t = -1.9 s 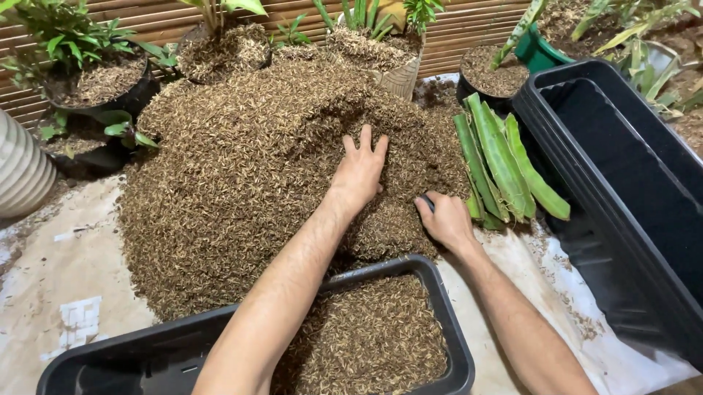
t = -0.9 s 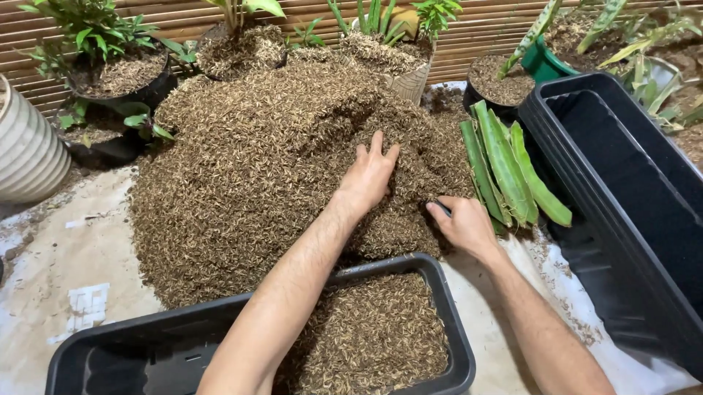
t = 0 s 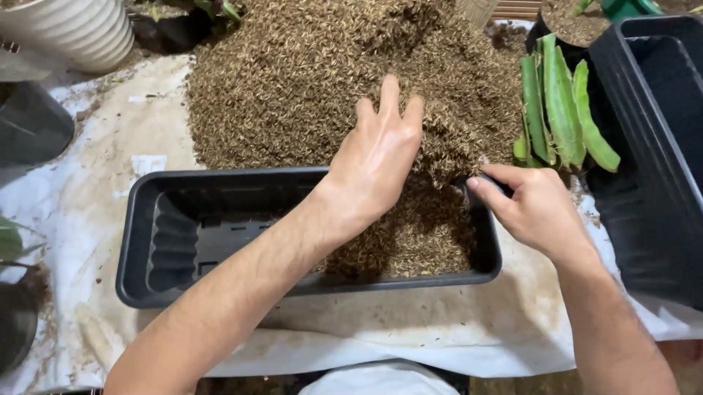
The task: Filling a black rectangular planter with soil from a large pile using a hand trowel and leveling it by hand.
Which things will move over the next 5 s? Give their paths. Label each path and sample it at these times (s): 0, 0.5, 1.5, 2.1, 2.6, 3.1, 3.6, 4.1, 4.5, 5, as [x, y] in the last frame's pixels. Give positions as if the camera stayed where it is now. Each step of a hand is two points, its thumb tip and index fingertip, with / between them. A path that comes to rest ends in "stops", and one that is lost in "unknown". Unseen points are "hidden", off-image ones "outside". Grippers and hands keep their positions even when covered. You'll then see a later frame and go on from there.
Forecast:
black hand trowel: [475, 182] [405, 217] [509, 184] [483, 128] [483, 119] [489, 121] [501, 121] [484, 140] [413, 207] [351, 203]
left hand: [368, 150]/[404, 110] [318, 230]/[308, 174] [433, 111]/[436, 73] [456, 65]/[484, 39] [451, 71]/[476, 58] [448, 103]/[476, 57] [446, 95]/[478, 48] [409, 82]/[445, 62] [299, 192]/[338, 151] [271, 229]/[272, 200]
right hand: [472, 181]/[478, 172] [393, 227]/[399, 203] [529, 202]/[526, 207] [478, 138]/[479, 149] [475, 123]/[476, 130] [478, 128]/[477, 136] [492, 128]/[490, 134] [481, 141]/[494, 166] [407, 211]/[411, 207] [383, 223]/[380, 199]

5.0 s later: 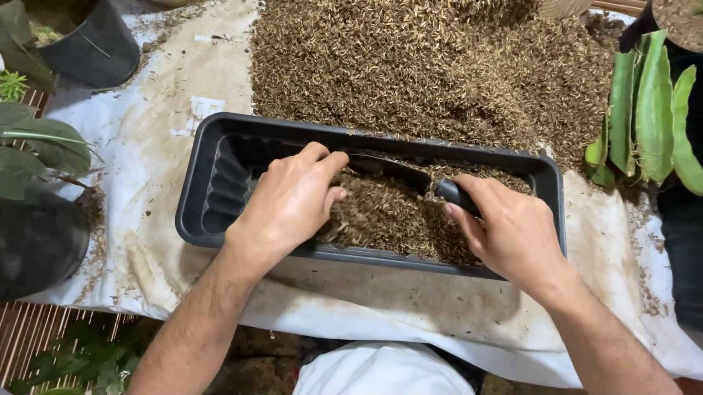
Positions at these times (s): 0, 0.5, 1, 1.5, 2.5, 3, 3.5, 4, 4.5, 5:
black hand trowel: [423, 181] [593, 134] [585, 190] [555, 138] [562, 123] [596, 117] [528, 168] [411, 162] [481, 140] [480, 139]
left hand: [338, 194]/[343, 164] [421, 136]/[422, 116] [505, 118]/[519, 73] [491, 127]/[516, 83] [495, 85]/[529, 69] [504, 69]/[555, 43] [368, 139]/[459, 100] [313, 200]/[335, 148] [435, 227]/[452, 189] [419, 236]/[439, 197]
right hand: [454, 207]/[456, 182] [617, 183]/[614, 182] [616, 216]/[611, 217] [559, 159]/[552, 160] [546, 128]/[540, 135] [591, 121]/[581, 132] [519, 170]/[515, 169] [441, 190]/[444, 159] [513, 181]/[524, 153] [513, 179]/[524, 155]

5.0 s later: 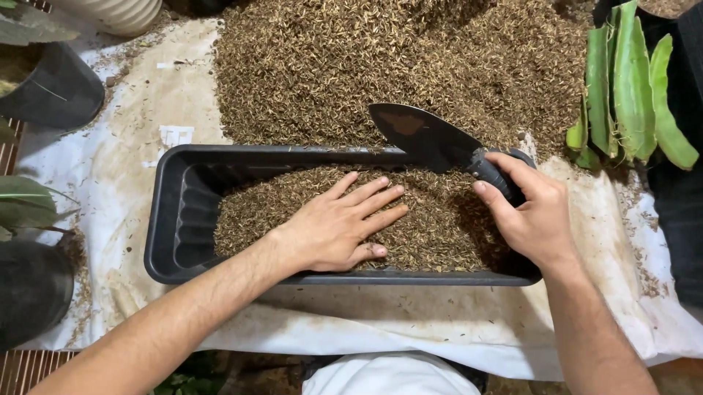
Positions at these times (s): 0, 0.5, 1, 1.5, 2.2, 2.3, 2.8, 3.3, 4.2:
black hand trowel: [439, 144] [444, 143] [446, 144] [443, 145] [444, 147] [443, 151] [555, 112] [602, 88] [575, 5]
black rectangular planter: [343, 215] [343, 215] [343, 215] [343, 215] [343, 215] [342, 216] [415, 227] [476, 233] [477, 227]
left hand: [387, 251]/[406, 207] [401, 256]/[429, 223] [363, 258]/[389, 215] [345, 256]/[367, 212] [334, 217]/[346, 175] [321, 184]/[326, 150] [389, 159]/[388, 158] [478, 140]/[457, 139] [484, 106]/[481, 49]
right hand: [477, 182]/[484, 156] [479, 184]/[487, 157] [482, 187]/[490, 159] [481, 187]/[485, 162] [482, 186]/[486, 161] [480, 187]/[484, 162] [587, 163]/[590, 144] [637, 111]/[648, 110] [592, 23]/[603, 24]

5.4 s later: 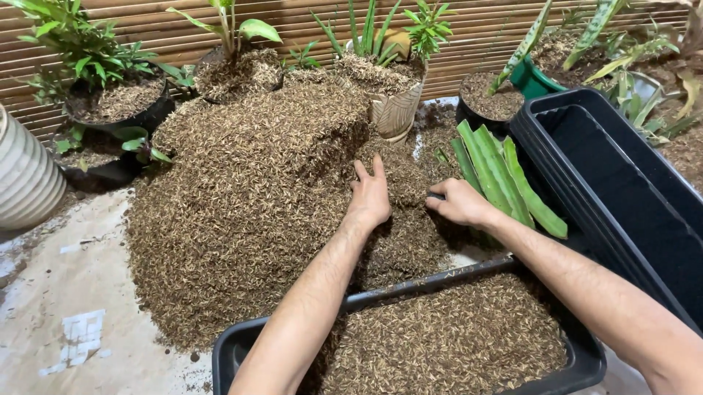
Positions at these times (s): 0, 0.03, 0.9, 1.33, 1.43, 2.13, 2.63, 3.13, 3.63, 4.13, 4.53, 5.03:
black hand trowel: [434, 196] [434, 197] [454, 264] [422, 350] [412, 360] [395, 235] [439, 146] [443, 176] [446, 202] [444, 203] [435, 213] [423, 216]
left hand: [380, 210]/[374, 160] [380, 210]/[374, 160] [349, 302]/[352, 219] outside/[293, 322] outside/[276, 340] [295, 333]/[298, 299] [383, 226]/[376, 196] [408, 240]/[388, 191] [410, 247]/[389, 192] [408, 245]/[387, 191] [397, 243]/[389, 191] [394, 243]/[391, 193]
right hand: [426, 201]/[432, 206] [426, 201]/[432, 206] [450, 267]/[456, 275] [412, 371]/[410, 328] [402, 382]/[398, 336] [440, 271]/[437, 242] [453, 166]/[460, 159] [470, 190]/[471, 180] [468, 217]/[470, 205] [471, 211]/[469, 205] [448, 215]/[441, 212] [430, 219]/[425, 219]

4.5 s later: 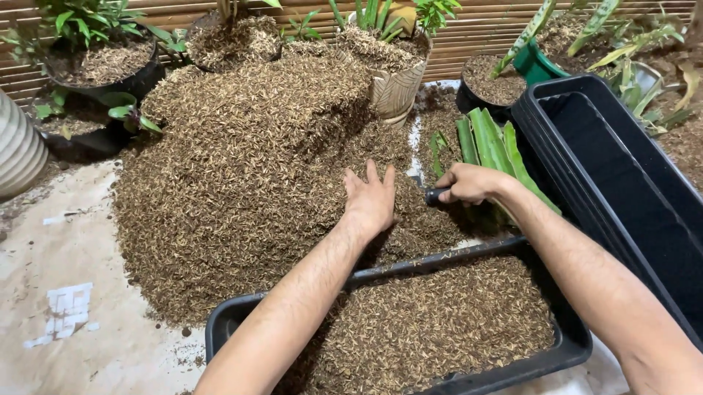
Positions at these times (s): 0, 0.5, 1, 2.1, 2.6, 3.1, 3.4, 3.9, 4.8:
black hand trowel: [433, 195] [420, 198] [421, 195] [422, 259] [362, 352] [412, 368] [370, 359] [418, 311] [414, 313]
left hand: [394, 222]/[388, 171] [391, 223]/[390, 173] [381, 215]/[390, 177] [351, 279]/[364, 244] outside/[279, 354] [269, 389]/[278, 358] [269, 367]/[284, 335] [350, 390]/[349, 330] [316, 390]/[305, 332]
right hand: [445, 197]/[439, 194] [427, 201]/[422, 201] [427, 193]/[418, 191] [432, 266]/[416, 258] [375, 377]/[366, 330] [465, 386]/[435, 346] [429, 373]/[402, 342] [461, 346]/[453, 307] [452, 347]/[444, 308]

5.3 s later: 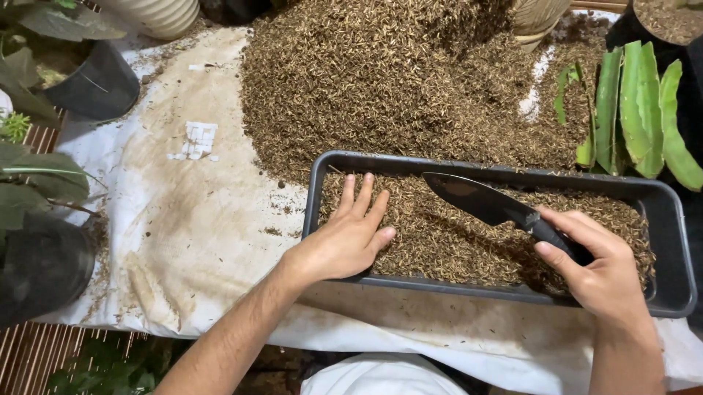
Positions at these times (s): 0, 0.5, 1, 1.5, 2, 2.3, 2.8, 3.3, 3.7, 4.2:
black hand trowel: [500, 208] [500, 209] [501, 207] [506, 207] [510, 206] [544, 179] [551, 173] [699, 185] outside [650, 105]
black rectangular planter: [497, 232] [497, 232] [497, 232] [497, 232] [497, 232] [497, 232] [497, 232] [497, 232] [497, 232] [481, 235]
left hand: [390, 234]/[382, 189] [328, 233]/[352, 217] [329, 227]/[346, 226] [365, 254]/[387, 233] [410, 260]/[436, 219] [441, 266]/[468, 222] [489, 266]/[510, 218] [483, 230]/[502, 196] [528, 270]/[549, 230] [469, 171]/[467, 177]
right hand: [537, 246]/[537, 208] [538, 248]/[539, 210] [538, 248]/[541, 212] [541, 248]/[544, 210] [546, 246]/[551, 209] [572, 232]/[585, 203] [576, 231]/[590, 202] outside outside outside

